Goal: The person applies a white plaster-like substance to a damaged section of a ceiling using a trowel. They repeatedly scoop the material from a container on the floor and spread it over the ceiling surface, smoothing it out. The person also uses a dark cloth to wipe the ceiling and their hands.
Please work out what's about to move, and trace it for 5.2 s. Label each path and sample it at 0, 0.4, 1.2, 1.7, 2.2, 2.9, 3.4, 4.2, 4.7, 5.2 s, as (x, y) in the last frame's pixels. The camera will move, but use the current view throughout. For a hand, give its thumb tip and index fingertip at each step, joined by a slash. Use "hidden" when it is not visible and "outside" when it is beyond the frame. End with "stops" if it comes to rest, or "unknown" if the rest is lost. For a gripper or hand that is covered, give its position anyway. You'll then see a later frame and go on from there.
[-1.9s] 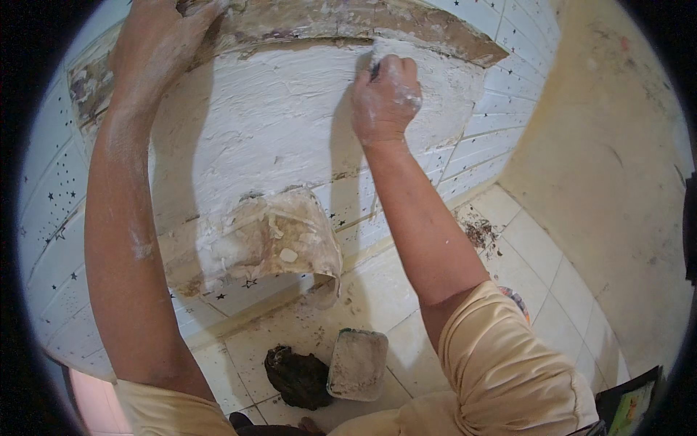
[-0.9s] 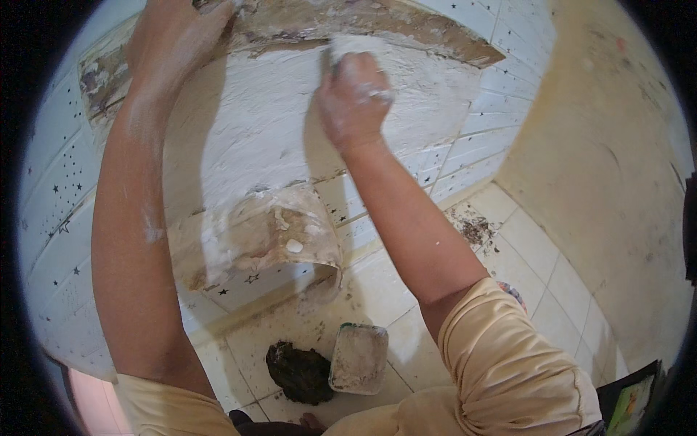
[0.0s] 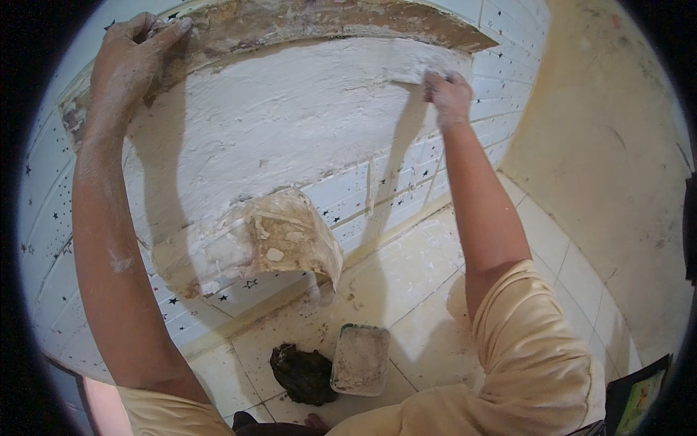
plaster-coated putty scraper: (412, 65) (468, 81) (389, 105) (331, 107) (469, 111) (307, 179) (373, 345) (433, 263) (389, 265) (358, 286)
long star-patterned wallpaper flap: (285, 21) (303, 28) (308, 24) (295, 25) (293, 27) hidden hidden hidden hidden hidden
left hand: (180, 26)/(153, 41) (190, 30)/(161, 40) (156, 35)/(125, 31) (159, 40)/(130, 40) (171, 35)/(131, 32) unknown
right hand: (428, 76)/(431, 82) (458, 92)/(467, 96) (379, 125)/(386, 121) (356, 114)/(370, 112) (466, 120)/(469, 125) (334, 200)/(340, 191) (390, 342)/(379, 334) (440, 263)/(440, 259) (399, 264)/(402, 260) (369, 283)/(371, 282)

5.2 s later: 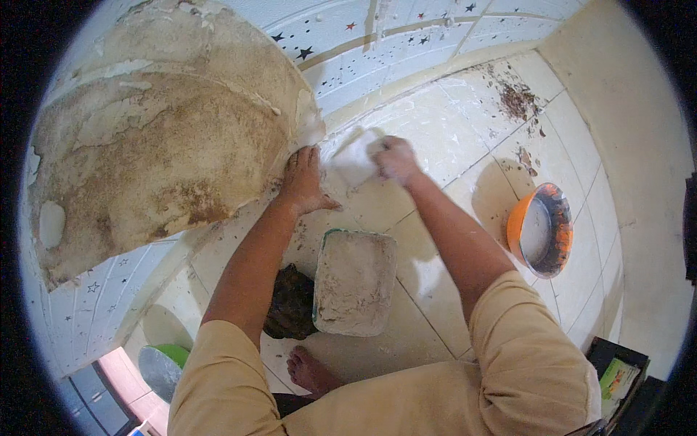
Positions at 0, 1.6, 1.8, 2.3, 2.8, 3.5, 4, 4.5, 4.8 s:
plaster-coated putty scraper: (357, 159) (345, 191) (358, 185) (411, 136) (516, 26) hidden hidden hidden hidden
left hand: (335, 206)/(313, 147) (330, 192)/(319, 187) (334, 185)/(333, 178) (396, 60)/(436, 33) unknown
right hand: (373, 156)/(376, 154) (353, 196)/(352, 188) (364, 190)/(358, 179) (437, 156)/(406, 128) (593, 114)/(517, 25) unknown

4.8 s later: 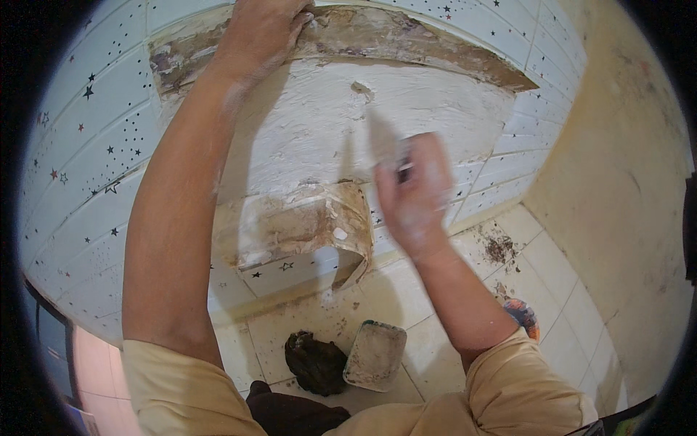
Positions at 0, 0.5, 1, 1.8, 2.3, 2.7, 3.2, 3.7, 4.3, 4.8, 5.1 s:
plaster-coated putty scraper: (388, 142) (283, 111) (287, 189) (477, 121) (407, 120) (389, 131) (468, 238) (406, 340) (368, 359) stops
long star-patterned wallpaper flap: (340, 34) (340, 33) (347, 32) (354, 32) (358, 37) (359, 35) hidden hidden hidden hidden hidden
left hand: (301, 15)/(300, 5) (301, 13)/(302, 6) (301, 11)/(297, 4) (299, 10)/(297, 2) (296, 12)/(294, 3) (290, 14)/(286, 6) unknown
right hand: (381, 162)/(396, 160) (288, 136)/(293, 125) (290, 198)/(292, 191) (472, 135)/(476, 138) (423, 128)/(435, 135) (413, 140)/(421, 145) (481, 240)/(480, 240) (420, 341)/(414, 333) (379, 358)/(366, 348) (377, 370)/(373, 366) (383, 361)/(375, 354)

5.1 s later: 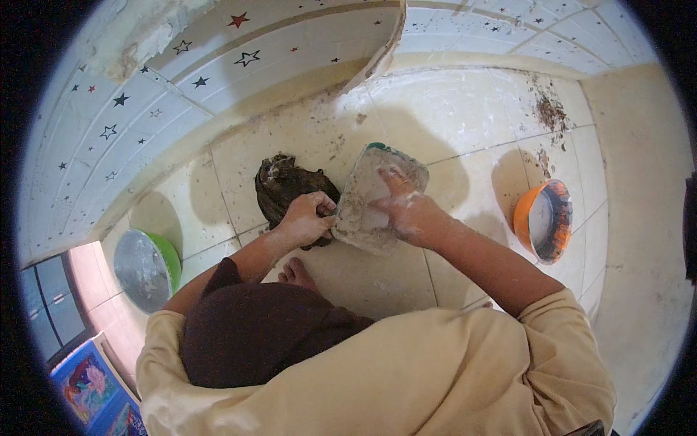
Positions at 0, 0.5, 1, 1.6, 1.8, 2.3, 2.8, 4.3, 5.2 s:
plaster-coated putty scraper: (374, 210) (388, 208) (384, 213) (387, 209) (391, 206) (383, 204) (387, 214) (435, 202) (477, 183)
rectangular teal plaster tub: (379, 197) (385, 199) (391, 202) (391, 202) (391, 197) (393, 195) (393, 193) (381, 192) (381, 192)
left hand: (334, 217)/(330, 210) (346, 220)/(339, 216) (353, 224)/(345, 219) (353, 227)/(348, 222) (355, 221)/(349, 217) (355, 216)/(351, 214) (362, 216)/(355, 212) (287, 132)/(307, 109) unknown
right hand: (391, 211)/(380, 198) (405, 217)/(418, 191) (397, 222)/(408, 184) (392, 208)/(400, 201) (400, 209)/(402, 194) (391, 216)/(386, 199) (389, 218)/(381, 208) (466, 209)/(420, 186) (509, 183)/(458, 150)

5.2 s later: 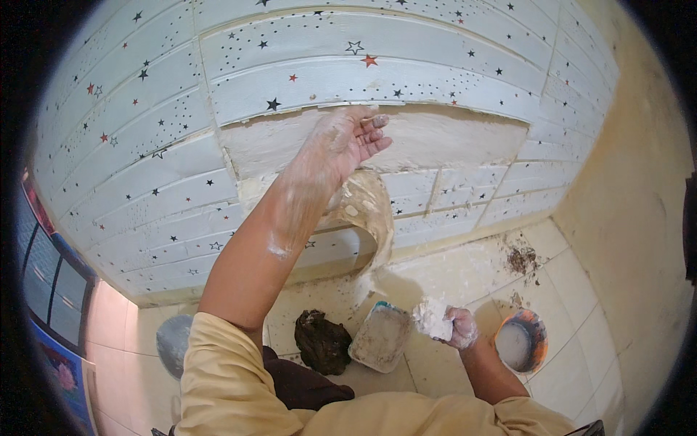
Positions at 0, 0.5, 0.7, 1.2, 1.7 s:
plaster-coated putty scraper: (433, 318) (435, 318) (434, 317) (440, 319) (467, 268)
long star-patterned wallpaper flap: (370, 87) (379, 85) (379, 82) (388, 60) (364, 41)
left hand: (373, 107)/(375, 111) (413, 110)/(411, 115) (422, 103)/(418, 109) (395, 69)/(380, 64) (323, 49)/(319, 5)
right hand: (452, 313)/(421, 302) (455, 314)/(424, 301) (455, 315)/(424, 301) (459, 317)/(429, 302) (485, 267)/(454, 247)

